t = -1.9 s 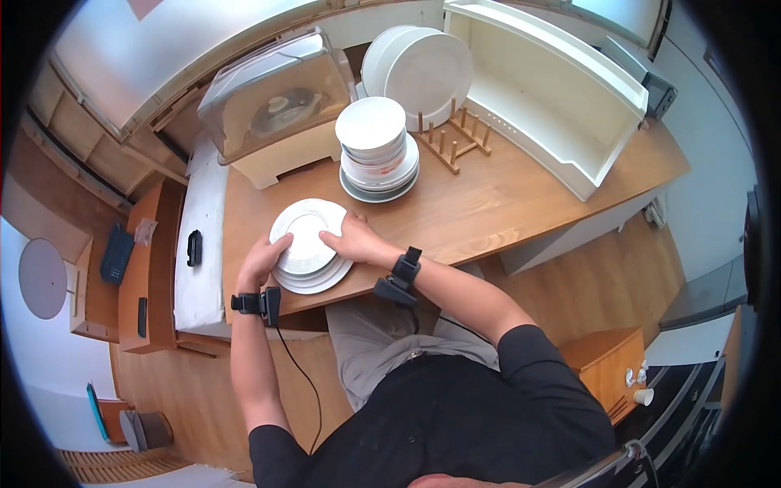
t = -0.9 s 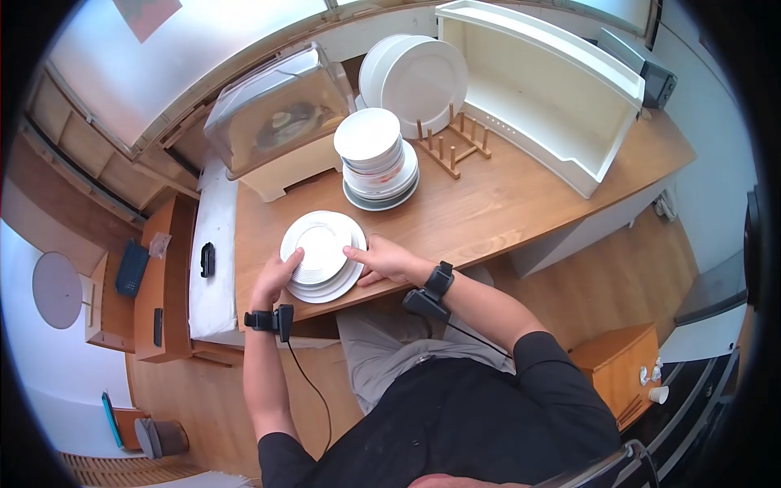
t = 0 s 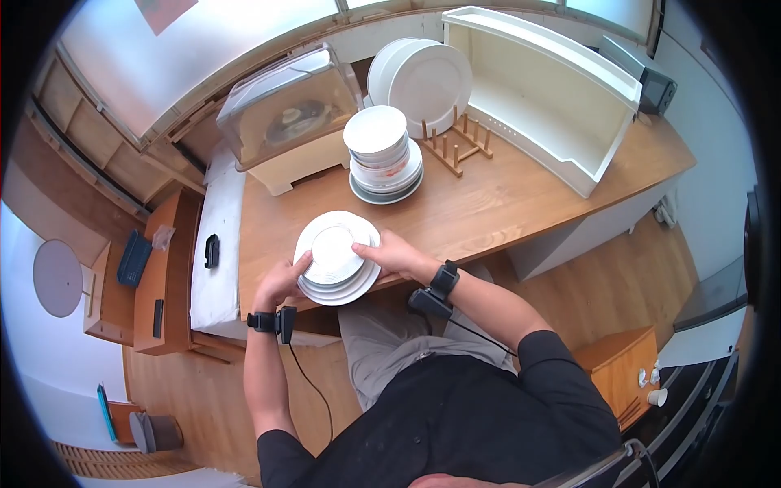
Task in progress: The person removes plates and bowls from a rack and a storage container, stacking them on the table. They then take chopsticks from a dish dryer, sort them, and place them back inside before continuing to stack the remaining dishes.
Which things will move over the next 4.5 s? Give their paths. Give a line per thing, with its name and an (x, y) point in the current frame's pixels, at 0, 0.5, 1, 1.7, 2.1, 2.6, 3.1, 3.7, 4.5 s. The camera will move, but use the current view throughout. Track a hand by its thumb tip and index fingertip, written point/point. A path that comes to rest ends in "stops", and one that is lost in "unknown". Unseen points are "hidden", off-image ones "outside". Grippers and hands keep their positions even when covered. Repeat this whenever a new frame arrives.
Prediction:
stack of small plates: (337, 253) (339, 260) (345, 268) (461, 267) (497, 249) (489, 241) (498, 230) (520, 192) (519, 94)
left hand: (309, 251)/(313, 268) (314, 260)/(315, 271) (322, 278)/(322, 271) (447, 276)/(438, 263) (472, 249)/(459, 235) (466, 240)/(463, 227) (478, 222)/(477, 219) (469, 202)/(463, 205) (405, 251)/(402, 251)
right hand: (354, 245)/(357, 248) (357, 255)/(361, 258) (362, 268)/(389, 250) (482, 267)/(475, 245) (522, 252)/(517, 230) (544, 219)/(514, 218) (537, 220)/(522, 214) (557, 187)/(542, 180) (548, 104)/(541, 101)

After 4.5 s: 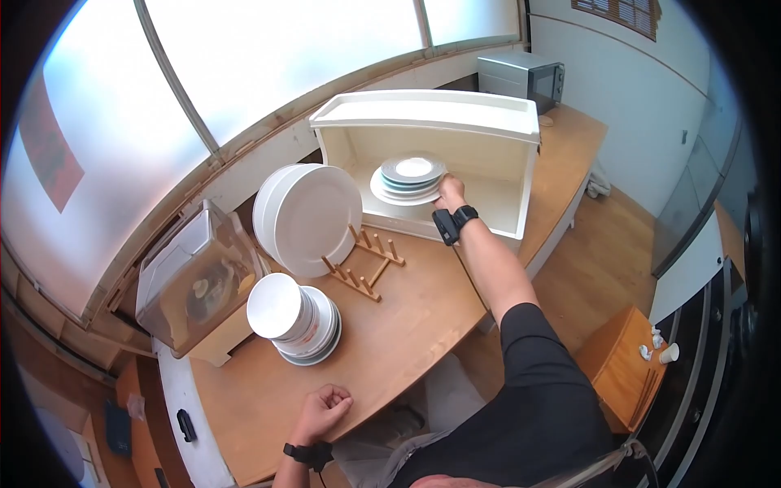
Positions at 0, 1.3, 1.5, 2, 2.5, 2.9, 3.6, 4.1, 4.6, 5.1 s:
stack of small plates: (410, 178) (384, 183) stops
stack of bowls and dishes: (290, 317) (290, 317) (290, 317) (290, 317) (291, 318) (295, 322) (382, 244) (445, 175) stops
left hand: (351, 400)/(349, 400) (349, 398)/(347, 394) (349, 398)/(346, 394) (330, 385)/(337, 389) (244, 327)/(275, 326) (245, 321)/(276, 313) (339, 232)/(369, 235) (422, 149)/(435, 168) (427, 151)/(434, 166) (433, 163)/(435, 171)
right hand: (443, 173)/(435, 172) (417, 177)/(417, 178) (418, 176)/(420, 178) (380, 244)/(378, 246) (320, 304)/(325, 303) (314, 308)/(315, 303) (429, 221)/(396, 234) (484, 153)/(453, 174) (474, 153)/(454, 172) (473, 157)/(459, 176)

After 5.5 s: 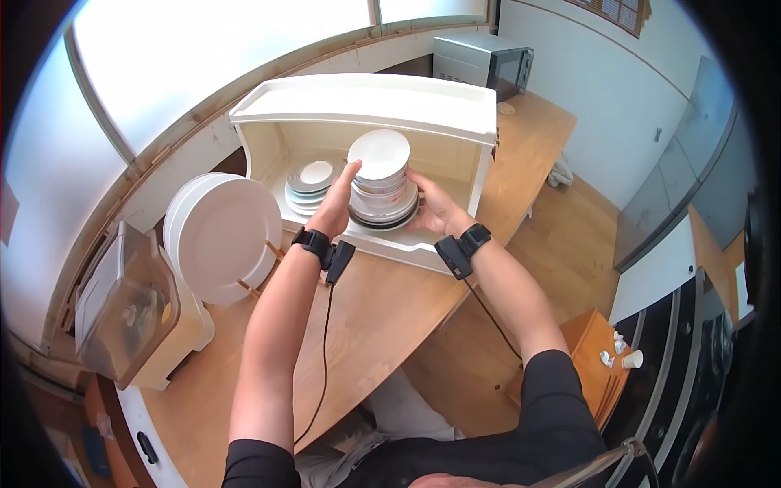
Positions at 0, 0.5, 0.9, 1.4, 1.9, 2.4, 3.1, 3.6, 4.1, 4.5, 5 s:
left hand: (361, 163)/(352, 171) (260, 342)/(284, 330) (221, 455)/(232, 448) (221, 461)/(227, 453) (226, 458)/(232, 450) (93, 368)/(97, 365) (99, 266)/(100, 274) (102, 256)/(104, 270) (106, 254)/(104, 270) stops
right hand: (408, 166)/(400, 182) (440, 297)/(427, 283) unknown

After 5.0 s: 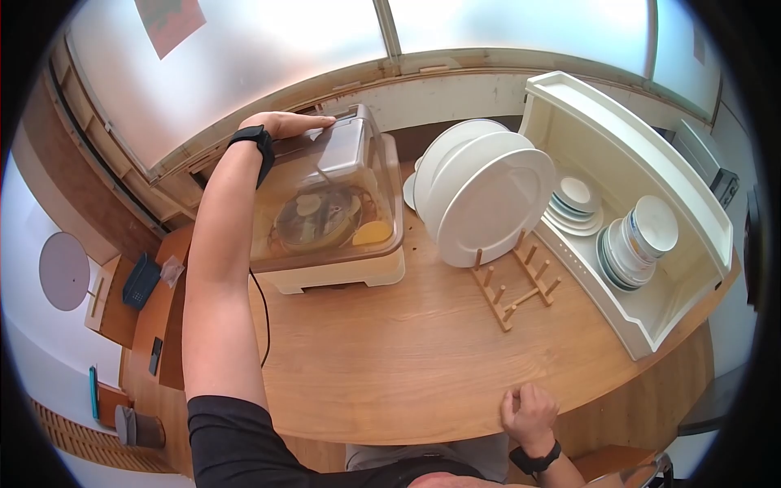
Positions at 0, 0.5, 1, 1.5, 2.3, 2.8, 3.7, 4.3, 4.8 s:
bundle of dark chopsticks: hidden hidden (310, 114) (252, 127) (379, 374) (381, 375) (376, 374) (370, 376) (373, 370)
left hand: (333, 123)/(311, 141) (332, 124)/(306, 134) (315, 124)/(304, 127) (267, 102)/(270, 119) (374, 344)/(385, 344) (376, 348)/(390, 343) (370, 349)/(375, 344) (369, 349)/(376, 341) (368, 348)/(378, 335)
right hand: (511, 395)/(518, 399) (511, 395)/(518, 399) (510, 396)/(517, 399) (509, 399)/(516, 401) (390, 389)/(403, 385) (397, 383)/(408, 384) (419, 369)/(432, 373) (386, 387)/(398, 387) (406, 358)/(417, 359)

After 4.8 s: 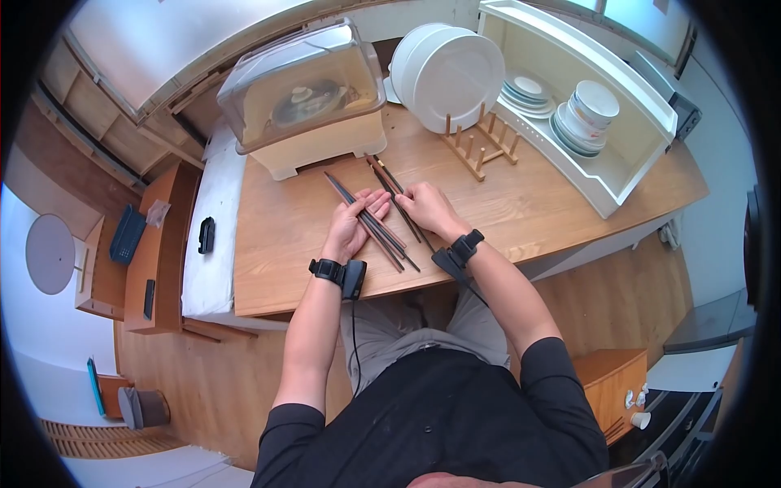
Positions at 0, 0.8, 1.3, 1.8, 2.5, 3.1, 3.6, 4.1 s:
bundle of dark chopsticks: (369, 221) (368, 219) (369, 221) (370, 222) (370, 222) (368, 222) (374, 212) (384, 203)
left hand: (364, 195)/(370, 190) (357, 190)/(372, 187) (359, 192)/(374, 188) (360, 193)/(368, 192) (360, 192)/(370, 192) (358, 191)/(371, 190) (350, 181)/(365, 185) (353, 191)/(350, 178)
right hand: (399, 197)/(407, 202) (380, 229)/(391, 231) (390, 220)/(401, 223) (411, 205)/(423, 206) (379, 228)/(391, 231) (407, 207)/(416, 211) (411, 202)/(423, 198) (390, 234)/(395, 205)

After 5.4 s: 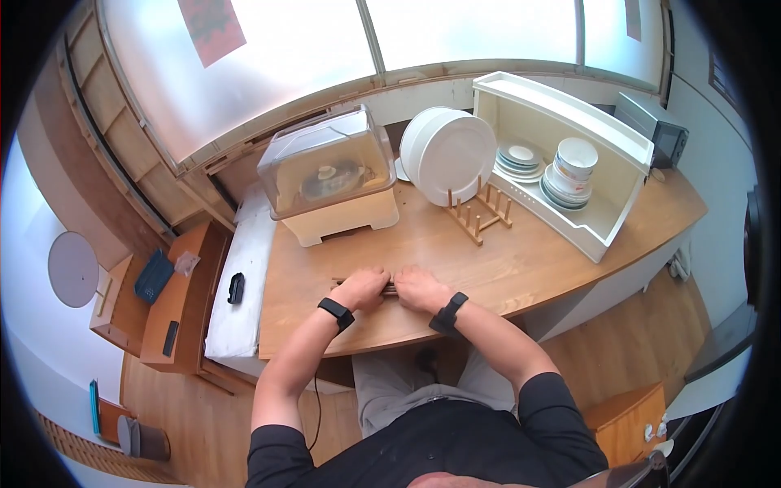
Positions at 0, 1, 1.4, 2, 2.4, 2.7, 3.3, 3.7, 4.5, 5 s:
bundle of dark chopsticks: (386, 288) (383, 257) (363, 269) (301, 110) (324, 108) (324, 111) (330, 109) hidden hidden hidden
large white plate: (456, 161) (456, 161) (456, 161) (456, 161) (456, 161) (456, 161) (456, 161) (456, 161) (458, 160) (436, 137)
left hand: (378, 293)/(380, 284) (390, 233)/(385, 225) (394, 282)/(381, 269) (310, 113)/(299, 112) (330, 109)/(329, 106) (323, 115)/(329, 110) (326, 117)/(324, 119) (332, 108)/(326, 110) (451, 135)/(440, 132) (424, 105)/(407, 107)
right hand: (402, 288)/(403, 283) (377, 281)/(392, 290) (388, 279)/(400, 270) (447, 285)/(451, 276) (447, 281)/(451, 272) (445, 280)/(450, 272) (444, 280)/(448, 271) (447, 280)/(451, 270) (453, 282)/(458, 275) (455, 282)/(458, 276)

